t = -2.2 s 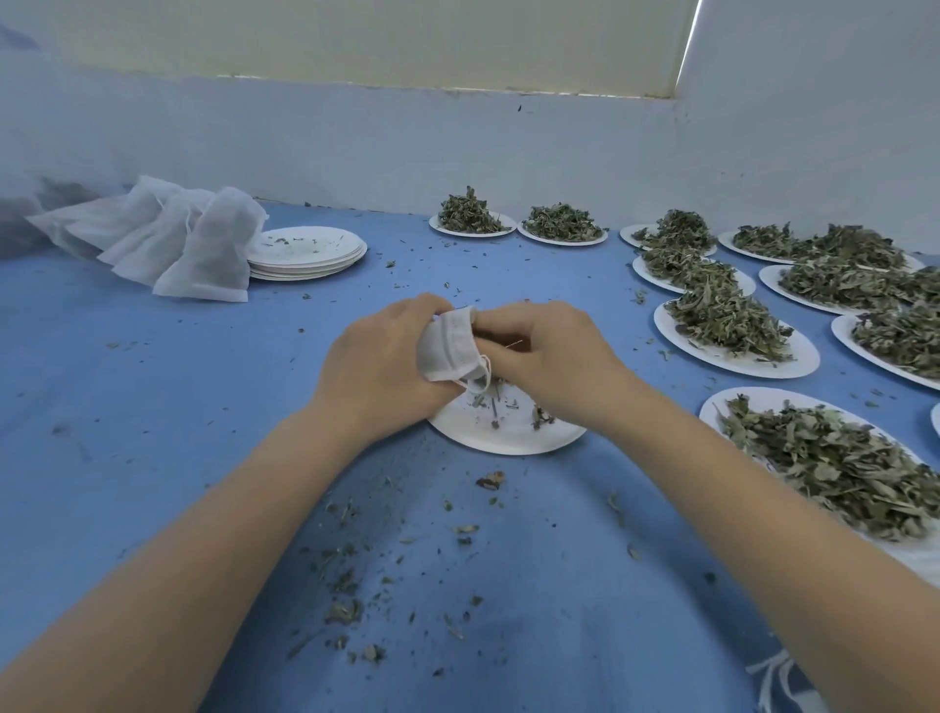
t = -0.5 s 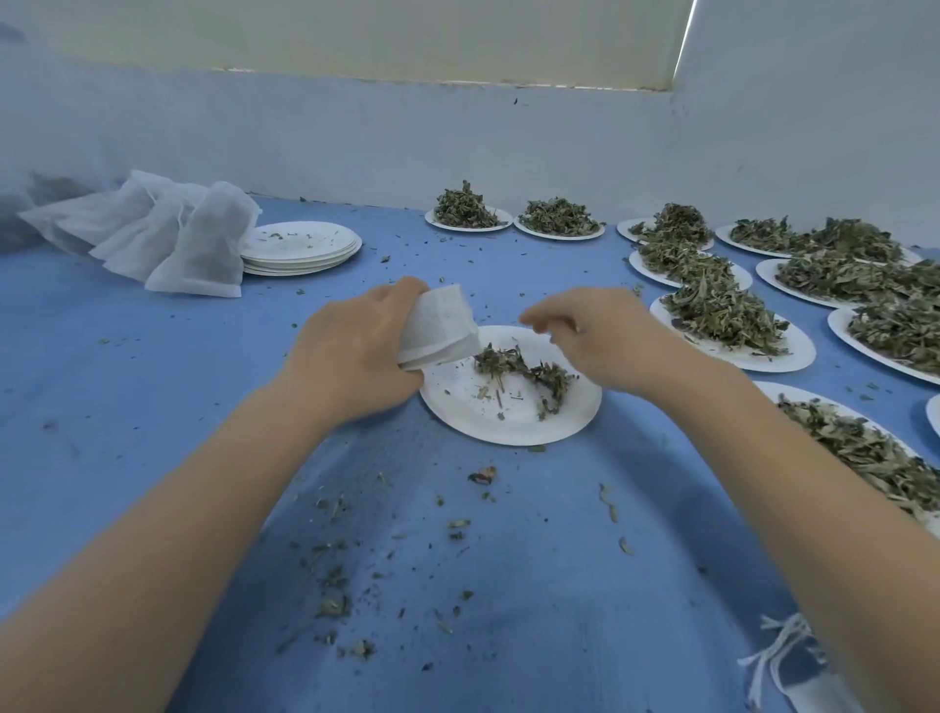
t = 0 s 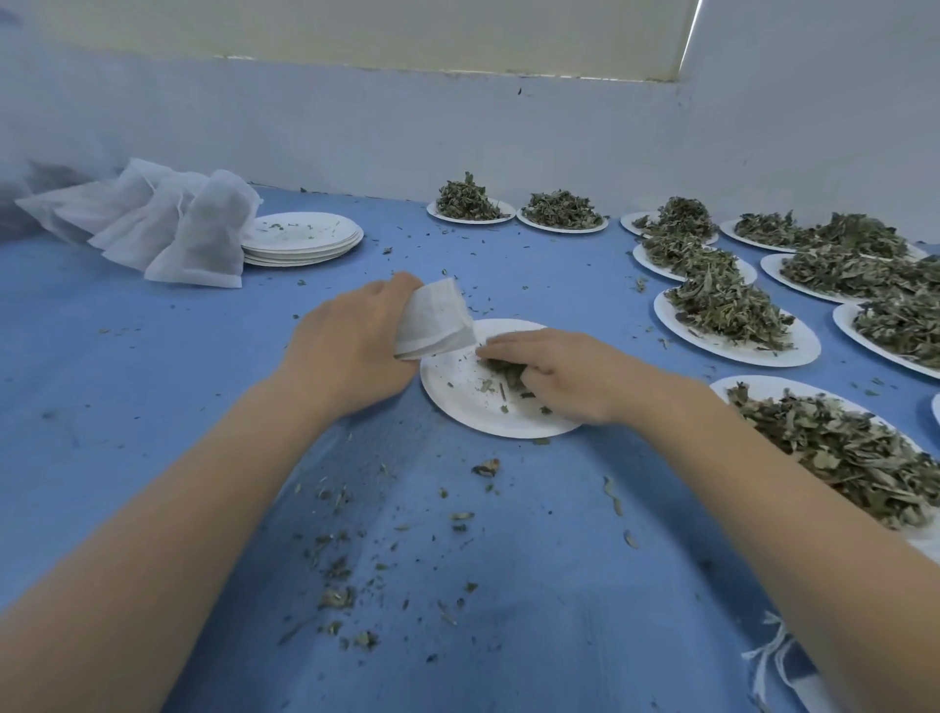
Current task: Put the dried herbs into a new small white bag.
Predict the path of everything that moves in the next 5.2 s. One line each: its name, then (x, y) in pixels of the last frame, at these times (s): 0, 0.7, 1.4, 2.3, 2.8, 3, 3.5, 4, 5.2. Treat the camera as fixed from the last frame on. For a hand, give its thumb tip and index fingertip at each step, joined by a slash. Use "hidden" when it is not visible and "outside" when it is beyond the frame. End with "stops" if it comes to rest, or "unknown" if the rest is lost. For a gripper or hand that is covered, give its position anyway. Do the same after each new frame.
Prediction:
small white drawstring bag: (430, 320) (430, 324) (459, 338) (466, 328) (441, 321) (436, 321) (439, 324) (402, 313) (186, 209)
white paper plate: (508, 378) (508, 378) (508, 378) (508, 378) (508, 378) (508, 378) (508, 378) (504, 376) (273, 221)
small clump of dried herbs: (511, 370) (538, 385) (518, 317) hidden hidden hidden hidden hidden hidden
left hand: (414, 343)/(413, 289) (417, 345)/(416, 294) (447, 364)/(453, 301) (478, 352)/(475, 305) (442, 348)/(431, 288) (442, 347)/(426, 294) (442, 349)/(431, 294) (415, 346)/(391, 300) (200, 217)/(151, 206)
right hand: (527, 364)/(471, 350) (525, 404)/(500, 392) (494, 319)/(465, 317) (491, 326)/(455, 327) (534, 315)/(516, 328) (514, 356)/(554, 381) (489, 288)/(472, 286) (473, 443)/(546, 330) (232, 249)/(311, 211)

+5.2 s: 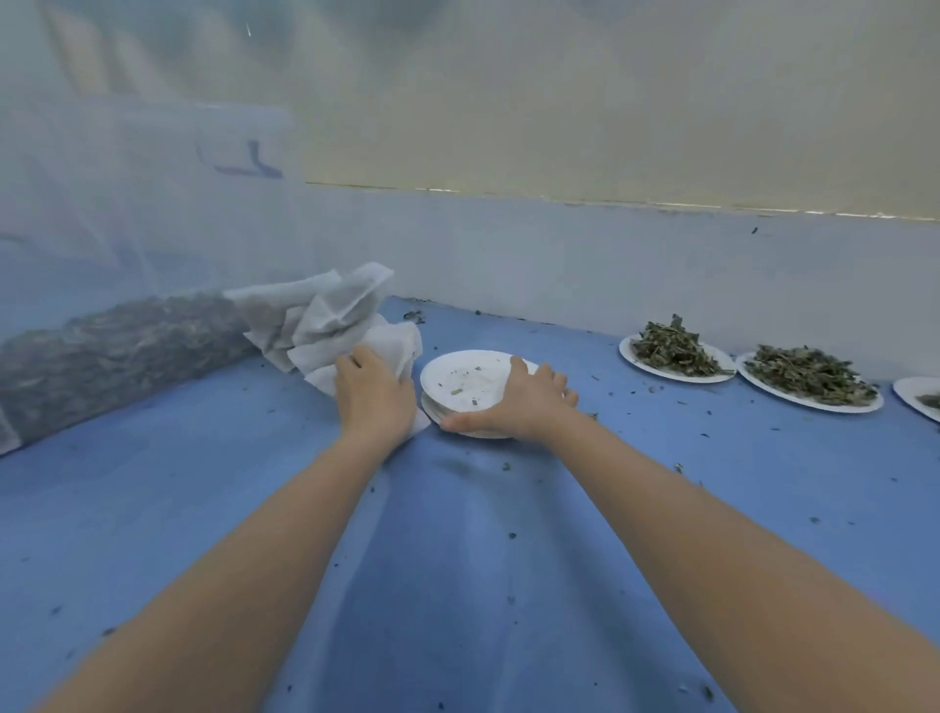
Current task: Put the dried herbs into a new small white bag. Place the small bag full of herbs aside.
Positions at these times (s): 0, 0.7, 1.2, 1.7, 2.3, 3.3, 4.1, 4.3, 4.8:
small white drawstring bag: (391, 359) (406, 394) stops
white paper plate: (677, 359) (677, 359) (675, 356) (672, 353) (746, 457) outside stops
heap of dried herbs: (673, 347) (673, 347) (671, 344) (670, 341) (748, 443) outside stops
left hand: (403, 370)/(360, 354) (670, 384)/(633, 351) unknown
right hand: (437, 419)/(510, 363) (667, 402)/(707, 384) unknown

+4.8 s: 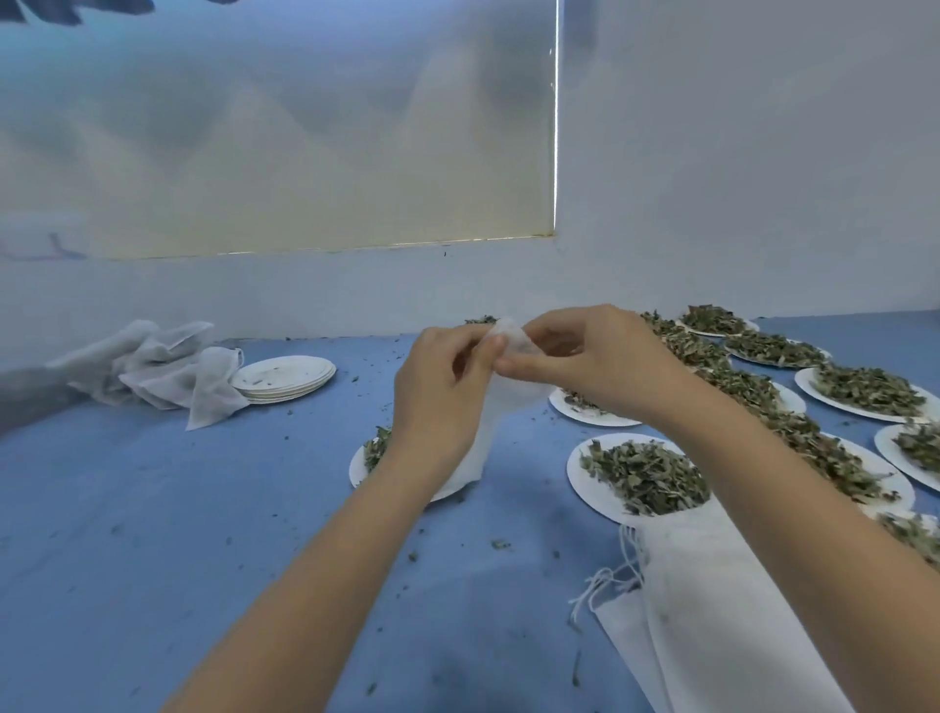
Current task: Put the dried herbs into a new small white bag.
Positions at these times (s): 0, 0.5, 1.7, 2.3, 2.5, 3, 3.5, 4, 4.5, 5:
small white drawstring bag: (485, 404) (439, 350) (385, 363) (279, 457) (285, 464) (299, 455) (316, 447) (325, 447) (331, 440) (331, 436)
heap of dried herbs: (382, 448) (382, 448) (382, 448) (382, 448) (382, 448) (395, 451) (389, 451) (399, 463) stops
left hand: (503, 328)/(520, 352) (435, 303)/(455, 312) (435, 392)/(448, 333) (335, 445)/(332, 409) (336, 453)/(331, 417) (352, 447)/(341, 409) (370, 436)/(352, 404) (377, 440)/(361, 407) (381, 437)/(364, 395) (382, 434)/(366, 393)
right hand: (491, 359)/(510, 364) (436, 321)/(437, 335) (461, 338)/(420, 354) (400, 438)/(403, 409) (388, 443)/(393, 405) (397, 394)/(396, 400) (366, 395)/(364, 391) (366, 418)/(340, 408) (362, 419)/(354, 406) (355, 422)/(339, 393)

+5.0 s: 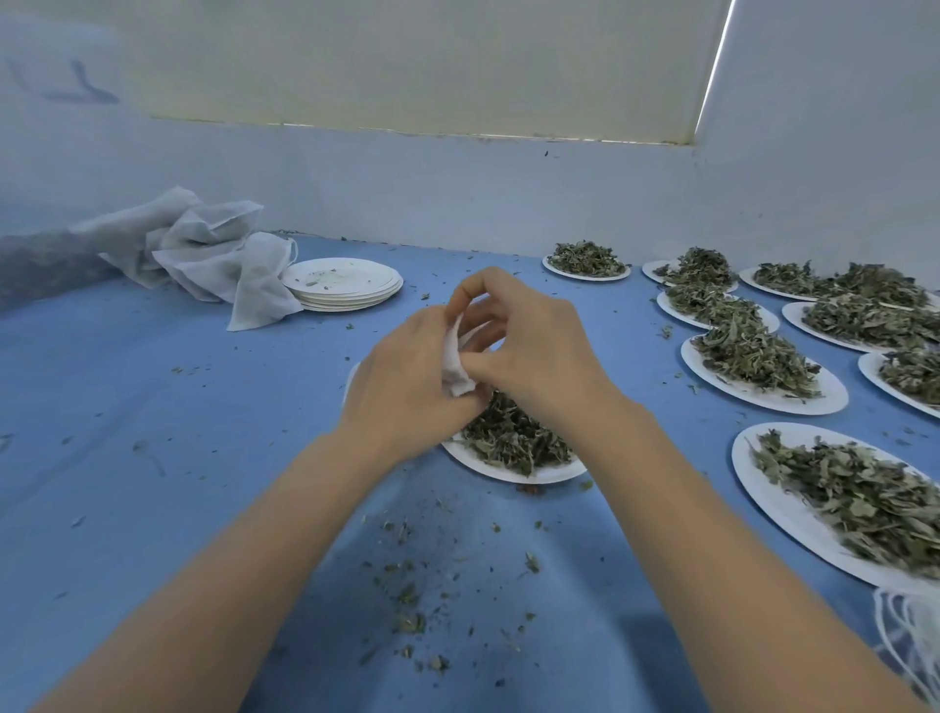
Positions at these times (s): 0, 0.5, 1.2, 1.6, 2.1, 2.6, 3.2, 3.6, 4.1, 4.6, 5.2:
small white drawstring bag: (426, 373) (409, 370) (425, 411) (418, 401) (435, 386) (445, 374) (457, 368) (448, 358) (465, 370) (441, 364) (419, 369)
heap of dried herbs: (514, 432) (514, 432) (514, 406) (509, 413) (515, 420) (515, 420) (515, 420) (515, 420) (515, 420) (515, 420) (504, 416)
left hand: (488, 378)/(469, 318) (418, 387)/(403, 357) (449, 422)/(432, 368) (451, 414)/(427, 358) (474, 392)/(451, 330) (489, 370)/(449, 321) (502, 377)/(495, 328) (489, 364)/(471, 338) (506, 382)/(485, 345) (460, 385)/(450, 315) (428, 386)/(415, 329)
right hand: (460, 359)/(446, 314) (496, 403)/(528, 385) (508, 344)/(520, 321) (481, 375)/(464, 354) (485, 361)/(483, 321) (524, 311)/(501, 284) (491, 321)/(460, 324) (495, 352)/(482, 316) (489, 359)/(462, 359) (489, 333)/(473, 325) (475, 371)/(473, 362)

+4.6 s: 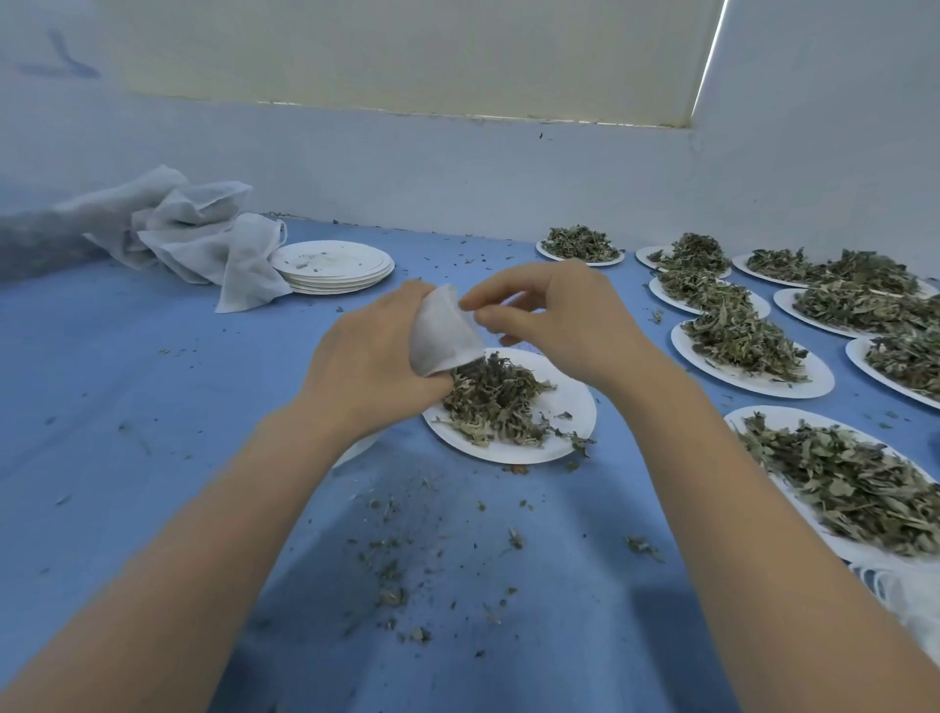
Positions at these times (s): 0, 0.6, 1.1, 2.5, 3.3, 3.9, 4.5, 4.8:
small white drawstring bag: (429, 345) (407, 350) (420, 366) (434, 369) (422, 367) (411, 389) (433, 383) (433, 379)
left hand: (448, 366)/(438, 296) (416, 367)/(404, 310) (440, 386)/(429, 316) (467, 378)/(451, 332) (450, 376)/(431, 328) (435, 401)/(428, 339) (477, 388)/(446, 359) (479, 388)/(450, 354)
right hand: (476, 313)/(460, 305) (463, 352)/(462, 343) (496, 331)/(479, 326) (486, 357)/(471, 345) (466, 422)/(514, 385) (509, 393)/(499, 389) (454, 361)/(422, 360) (454, 358)/(444, 351)

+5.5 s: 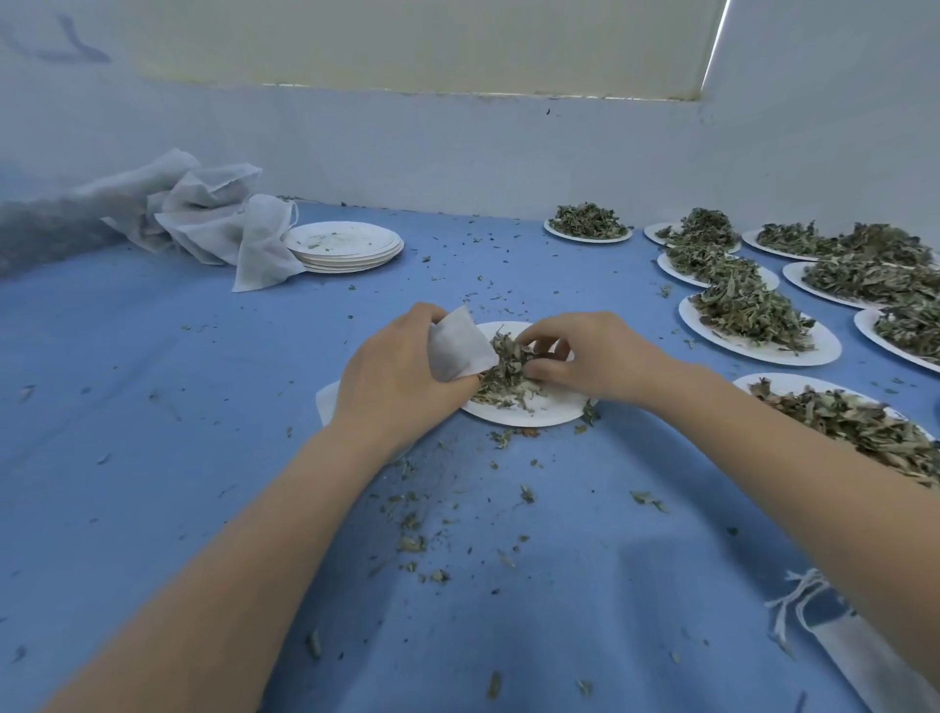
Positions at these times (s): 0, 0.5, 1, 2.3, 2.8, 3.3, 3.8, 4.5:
small white drawstring bag: (444, 356) (446, 360) (450, 359) (449, 354) (414, 357) (411, 358) (432, 364) (441, 356)
heap of dried herbs: (505, 370) (518, 363) (515, 387) (515, 387) (495, 371) (494, 372) (510, 362) (521, 381)
left hand: (473, 369)/(450, 321) (474, 376)/(456, 333) (490, 374)/(459, 328) (471, 378)/(450, 321) (443, 378)/(418, 332) (435, 375)/(416, 332) (452, 386)/(437, 335) (465, 374)/(448, 329)
right hand: (521, 367)/(512, 344) (535, 315)/(520, 314) (490, 357)/(468, 331) (476, 338)/(462, 320) (485, 387)/(471, 363) (492, 389)/(465, 376) (485, 338)/(468, 328) (481, 339)/(482, 296)

